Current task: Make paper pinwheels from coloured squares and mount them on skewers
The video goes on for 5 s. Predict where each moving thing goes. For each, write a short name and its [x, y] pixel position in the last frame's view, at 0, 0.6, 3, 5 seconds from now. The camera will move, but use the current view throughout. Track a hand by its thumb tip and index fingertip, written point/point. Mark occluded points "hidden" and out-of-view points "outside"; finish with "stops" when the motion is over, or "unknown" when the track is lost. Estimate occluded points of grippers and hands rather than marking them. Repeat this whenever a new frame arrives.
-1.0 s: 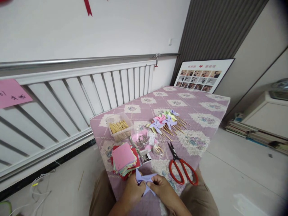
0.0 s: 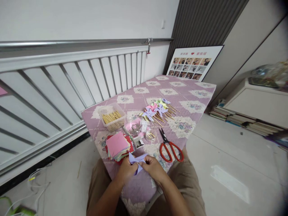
purple paper pinwheel: [137, 161] [139, 161] [139, 155] [148, 181]
left hand: [136, 163]/[137, 163] [137, 164]/[138, 162] [115, 119]/[113, 117] unknown
right hand: [139, 163]/[141, 165] [139, 162]/[141, 165] [141, 155]/[140, 154] [155, 179]/[152, 183]

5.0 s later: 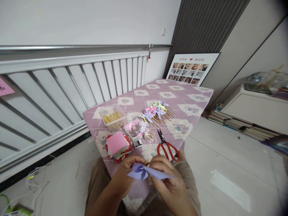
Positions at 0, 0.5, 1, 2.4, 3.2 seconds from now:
purple paper pinwheel: [145, 172] [145, 174] [145, 173] [146, 163] [152, 163]
right hand: [151, 170]/[148, 173] [150, 172]/[147, 173] [149, 171]/[147, 173] [149, 162]/[148, 159] [158, 152]/[158, 151]

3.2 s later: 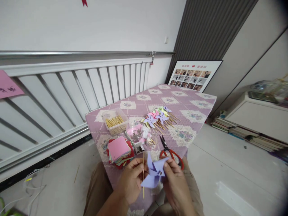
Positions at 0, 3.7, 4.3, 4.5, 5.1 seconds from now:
purple paper pinwheel: [155, 171] [132, 169] stops
left hand: [148, 163]/[148, 162] [133, 169]/[133, 165] stops
right hand: [161, 160]/[160, 159] [138, 171]/[136, 172] [137, 169]/[136, 172] [137, 169]/[139, 175] [136, 170]/[141, 174]

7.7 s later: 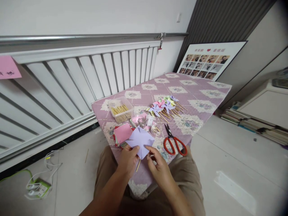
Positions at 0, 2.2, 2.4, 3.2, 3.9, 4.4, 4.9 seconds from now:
purple paper pinwheel: [140, 142] [144, 142] [146, 142] [143, 145] stops
right hand: [149, 157]/[145, 148] [145, 159]/[141, 154] [141, 159]/[138, 152] [148, 158]/[142, 155] [146, 158]/[142, 156] [148, 153]/[149, 159] [149, 153]/[151, 157]

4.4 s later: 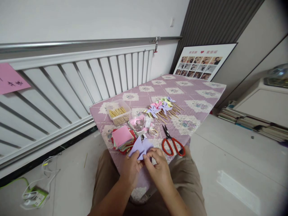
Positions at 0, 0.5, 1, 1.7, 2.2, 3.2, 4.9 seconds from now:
purple paper pinwheel: [141, 148] [141, 148] [144, 156] [145, 159] [146, 159] [140, 156] [141, 153]
left hand: [140, 150]/[141, 146] [145, 154]/[142, 147] unknown
right hand: [146, 155]/[146, 160] [146, 154]/[148, 159] [148, 154]/[155, 137] [147, 155]/[148, 144] [146, 153]/[148, 148] [148, 167]/[143, 161] [144, 157]/[147, 165]

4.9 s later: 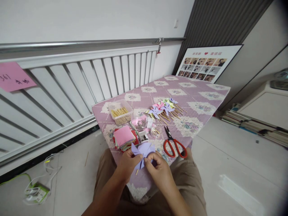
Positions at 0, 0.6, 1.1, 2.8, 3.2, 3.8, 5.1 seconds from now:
right hand: [145, 158]/[149, 165] [145, 159]/[148, 165] [147, 156]/[145, 153] [144, 151]/[143, 149] [149, 155]/[149, 152] [145, 162]/[142, 163] [147, 156]/[150, 163]

